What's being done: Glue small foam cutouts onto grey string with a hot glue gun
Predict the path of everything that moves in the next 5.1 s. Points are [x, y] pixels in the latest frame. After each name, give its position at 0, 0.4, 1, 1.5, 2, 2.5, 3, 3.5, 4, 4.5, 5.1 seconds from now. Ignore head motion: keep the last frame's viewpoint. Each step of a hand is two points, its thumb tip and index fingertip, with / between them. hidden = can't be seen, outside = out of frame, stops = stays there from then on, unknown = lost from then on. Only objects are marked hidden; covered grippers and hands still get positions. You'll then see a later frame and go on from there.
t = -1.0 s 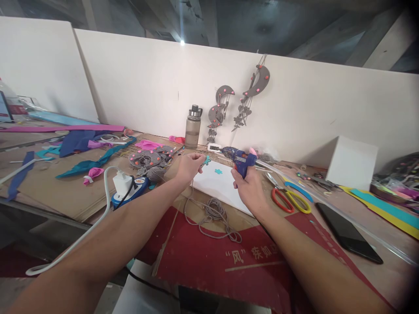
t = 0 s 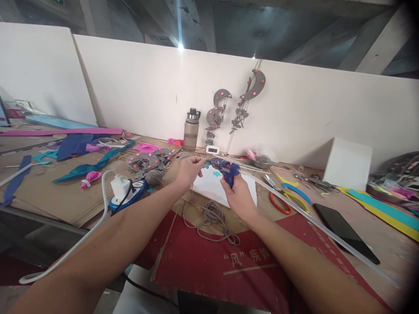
blue hot glue gun: [228, 170] [229, 169] [240, 175] [238, 168] stops
teal and grey foam star: [207, 164] [207, 164] [212, 165] [218, 170] [220, 169] [221, 171] [221, 172] [223, 174] [224, 175] [233, 172] [234, 173]
left hand: [206, 159]/[206, 164] [207, 160]/[206, 164] [211, 162]/[210, 166] [217, 167]/[219, 168] [220, 167]/[218, 169] [223, 167]/[220, 171] [224, 170]/[220, 172] [224, 173]/[221, 174] [224, 176]/[223, 176] [223, 170]/[220, 171] [214, 169]/[204, 175]
right hand: [223, 179]/[224, 175] [224, 179]/[224, 174] [237, 179]/[242, 183] [224, 172]/[228, 170] [225, 172]/[225, 171] [226, 173]/[225, 174] [226, 174]/[225, 174] [227, 172]/[227, 172] [228, 174]/[225, 175] [236, 171]/[246, 176] [238, 170]/[243, 175]

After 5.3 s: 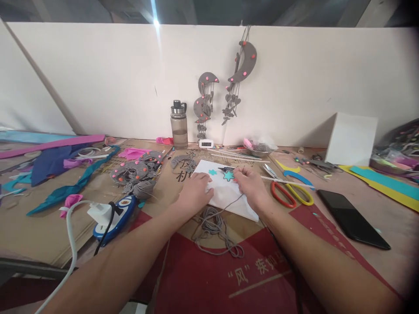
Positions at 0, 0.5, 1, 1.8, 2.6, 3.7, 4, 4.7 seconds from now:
teal and grey foam star: [228, 175] [225, 181] [219, 184] [219, 184] [219, 182] [220, 182] [220, 184] [217, 181]
left hand: [213, 189]/[213, 184] [212, 183]/[216, 183] [215, 181]/[219, 181] [218, 183]/[218, 186] [211, 170]/[207, 177] [211, 169]/[210, 179] [218, 183]/[218, 181] [211, 184]/[214, 186]
right hand: [233, 172]/[234, 175] [229, 176]/[230, 178] [223, 179]/[223, 182] [221, 182]/[221, 184] [225, 180]/[224, 181] [224, 179]/[225, 181] [223, 181]/[222, 183] [221, 182]/[219, 181]

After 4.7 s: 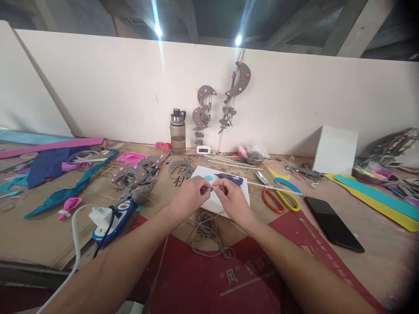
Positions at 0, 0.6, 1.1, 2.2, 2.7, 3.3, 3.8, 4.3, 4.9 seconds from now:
blue hot glue gun: [232, 179] [232, 179] [232, 179] [232, 179] [231, 181] [237, 166] [220, 176] stops
teal and grey foam star: [212, 187] [209, 185] [212, 187] [187, 164] [197, 172] stops
left hand: [206, 189]/[209, 191] [206, 183]/[206, 185] [211, 185]/[209, 188] [184, 165]/[181, 164] [195, 171]/[192, 172] [197, 174]/[193, 177] stops
right hand: [216, 188]/[214, 187] [216, 189]/[215, 188] [216, 185]/[220, 190] [223, 187]/[216, 187] [234, 189]/[238, 188] [232, 181]/[234, 171] [218, 187]/[218, 183] [217, 189]/[216, 184] [216, 189]/[216, 181]

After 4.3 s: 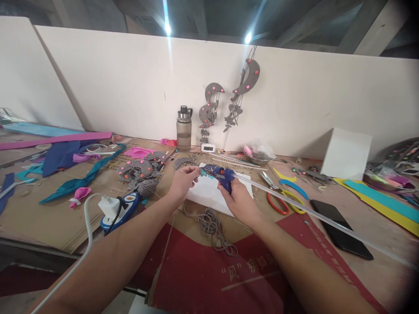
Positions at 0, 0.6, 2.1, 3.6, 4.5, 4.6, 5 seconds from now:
blue hot glue gun: [224, 174] [223, 175] [223, 176] [239, 175] [248, 183] stops
teal and grey foam star: [203, 172] [202, 172] [203, 173] [201, 169] [215, 181] [216, 181] [219, 178]
left hand: [201, 170]/[200, 173] [201, 169]/[199, 173] [201, 170]/[200, 174] [198, 169]/[197, 170] [211, 180]/[215, 182] [212, 181]/[215, 183] [216, 179]/[214, 180]
right hand: [222, 186]/[221, 181] [221, 186]/[220, 178] [221, 186]/[220, 177] [238, 180]/[239, 186] [216, 186]/[220, 183] [217, 184]/[222, 183] [221, 182]/[222, 185]

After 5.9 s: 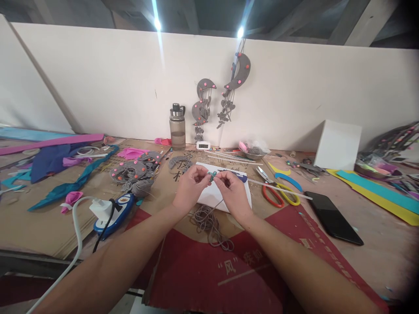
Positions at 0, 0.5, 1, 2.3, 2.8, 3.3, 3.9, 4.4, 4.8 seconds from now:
teal and grey foam star: [213, 174] [213, 176] [214, 177] [216, 181] [217, 182] [215, 183] [214, 185] [215, 182] [211, 179]
left hand: [212, 176]/[207, 174] [211, 176]/[210, 177] [211, 177]/[211, 179] [215, 178]/[215, 180] [205, 173]/[201, 185] [206, 175]/[200, 181] [189, 160]/[186, 173] [214, 182]/[214, 182] [210, 177]/[209, 179]

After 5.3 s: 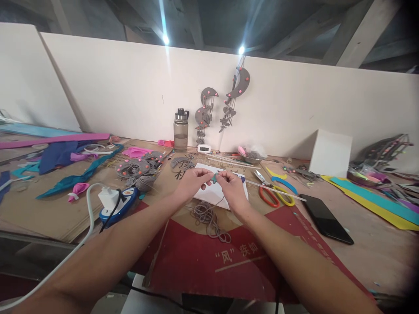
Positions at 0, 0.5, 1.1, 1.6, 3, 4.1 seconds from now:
blue hot glue gun: [240, 179] [240, 179] [240, 179] [240, 179] [237, 170] [222, 169]
teal and grey foam star: [214, 179] [213, 179] [185, 160] [178, 160] [208, 176] [199, 163]
left hand: [214, 174]/[214, 178] [213, 176]/[212, 178] [183, 158]/[183, 161] [178, 157]/[175, 160] [208, 175]/[206, 177] [198, 161]/[196, 163]
right hand: [216, 175]/[217, 179] [215, 176]/[215, 180] [206, 180]/[204, 183] [222, 152]/[214, 156] [235, 177]/[237, 179] [219, 179]/[218, 178]

